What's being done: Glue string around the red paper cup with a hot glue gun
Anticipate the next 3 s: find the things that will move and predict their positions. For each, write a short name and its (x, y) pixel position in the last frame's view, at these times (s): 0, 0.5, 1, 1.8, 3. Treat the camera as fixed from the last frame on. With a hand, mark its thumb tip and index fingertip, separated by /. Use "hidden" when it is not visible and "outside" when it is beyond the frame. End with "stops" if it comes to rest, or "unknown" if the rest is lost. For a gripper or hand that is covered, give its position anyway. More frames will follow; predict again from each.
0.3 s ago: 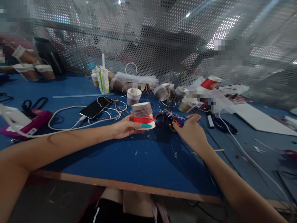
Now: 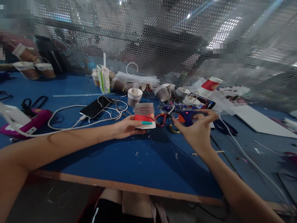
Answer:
blue hot glue gun: (188, 116) (188, 114) (188, 114) (187, 114) (178, 121)
right hand: (173, 117)/(198, 112) (178, 120)/(201, 118) (179, 120)/(198, 120) (180, 122)/(194, 120) (173, 131)/(169, 127)

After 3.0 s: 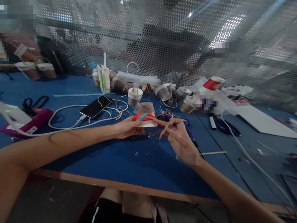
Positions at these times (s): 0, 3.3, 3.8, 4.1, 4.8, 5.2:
blue hot glue gun: (179, 121) (199, 110) (183, 112) (181, 111) (185, 110) (178, 111)
long translucent glue stick: hidden (132, 159) (141, 159) (135, 166) (140, 172) (162, 176)
left hand: (144, 120)/(148, 120) (183, 114)/(184, 122) (178, 134)/(176, 135) (175, 137)/(173, 137) (175, 138)/(174, 140) (175, 143)/(183, 146)
right hand: (173, 131)/(169, 127) (185, 114)/(188, 117) (185, 119)/(186, 109) (184, 120)/(185, 107) (188, 121)/(189, 106) (182, 122)/(182, 108)

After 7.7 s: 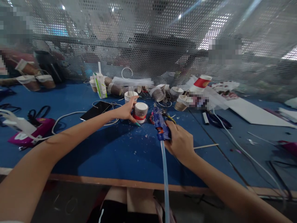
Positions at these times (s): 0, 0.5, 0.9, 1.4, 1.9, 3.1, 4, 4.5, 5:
blue hot glue gun: (160, 125) (158, 129) (156, 133) (154, 137) (153, 135) (154, 136) (152, 133) stops
long translucent glue stick: (166, 180) (172, 181) (174, 183) (176, 186) (176, 183) (171, 183) (172, 178) stops
left hand: (137, 124)/(141, 95) (123, 108)/(128, 99) (179, 153)/(180, 145) (180, 188)/(179, 184) (179, 181)/(179, 175) (172, 187)/(176, 185) (174, 178)/(179, 175) (176, 178)/(178, 173) (175, 179)/(178, 173)

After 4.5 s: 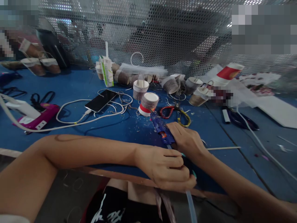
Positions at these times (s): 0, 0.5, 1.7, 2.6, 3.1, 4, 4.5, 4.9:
blue hot glue gun: (162, 129) (163, 129) (165, 129) (165, 128) (166, 128) (180, 117) stops
long translucent glue stick: (185, 183) (186, 182) (186, 181) (185, 180) (187, 180) (185, 173) (183, 170) (185, 173)
left hand: (191, 183)/(193, 177) (190, 183)/(193, 176) (192, 185)/(191, 175) (190, 177)/(189, 171) (187, 172)/(188, 170) (163, 142)/(186, 160) (153, 115)/(141, 92) (155, 111)/(146, 96)
right hand: (172, 131)/(164, 127) (172, 130)/(165, 127) (173, 132)/(166, 128) (174, 132)/(169, 130) (176, 131)/(171, 130) (188, 121)/(184, 116) (184, 120)/(185, 105) (205, 104)/(204, 92)

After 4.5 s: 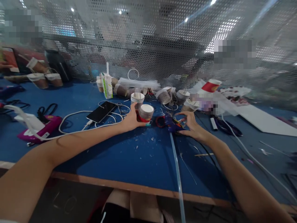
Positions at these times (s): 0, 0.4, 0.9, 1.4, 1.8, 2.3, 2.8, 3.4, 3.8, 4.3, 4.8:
red paper cup wrapped with string: (145, 114) (145, 113) (146, 108) (145, 111) (146, 116) (147, 118) (148, 119) (149, 120) (148, 116) (144, 115) (145, 113)
left hand: (149, 125)/(137, 103) (151, 121)/(142, 107) (151, 120)/(146, 100) (149, 119)/(145, 107) (146, 122)/(149, 116) (150, 128)/(150, 115) (150, 129)/(151, 116) (148, 132)/(152, 119) (147, 127)/(151, 116) (148, 127)/(149, 115) (147, 123)/(148, 114)
right hand: (177, 128)/(176, 115) (190, 115)/(189, 105) (160, 126)/(163, 119) (173, 117)/(175, 120) (184, 110)/(188, 111) (170, 127)/(167, 133) (185, 116)/(180, 126) (185, 116)/(182, 127) (174, 121)/(169, 132) (180, 114)/(186, 113) (174, 132)/(173, 126)

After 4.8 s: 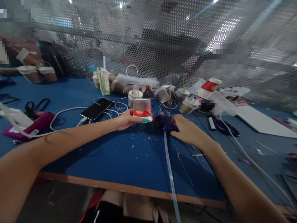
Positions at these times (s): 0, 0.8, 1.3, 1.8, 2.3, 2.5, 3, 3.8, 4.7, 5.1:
blue hot glue gun: (168, 123) (184, 115) (171, 129) (164, 132) (164, 132) (168, 128) (169, 127) (181, 118) (157, 138) (159, 142)
long translucent glue stick: (171, 176) (229, 166) (199, 181) (212, 182) (211, 182) (208, 183) (195, 184) (223, 182) (183, 204) (184, 197)
left hand: (144, 121)/(146, 112) (143, 115)/(146, 112) (143, 120)/(146, 112) (142, 120)/(144, 111) (143, 121)/(145, 111) (145, 121)/(143, 109) (144, 120)/(141, 108) (145, 125)/(141, 111) (184, 197)/(193, 212) (177, 193)/(181, 210)
right hand: (172, 130)/(172, 125) (173, 116)/(174, 122) (163, 132)/(163, 132) (159, 134)/(160, 135) (158, 133)/(162, 136) (161, 127)/(165, 132) (163, 129)/(165, 131) (171, 118)/(174, 122) (164, 137)/(158, 137) (166, 137)/(162, 140)

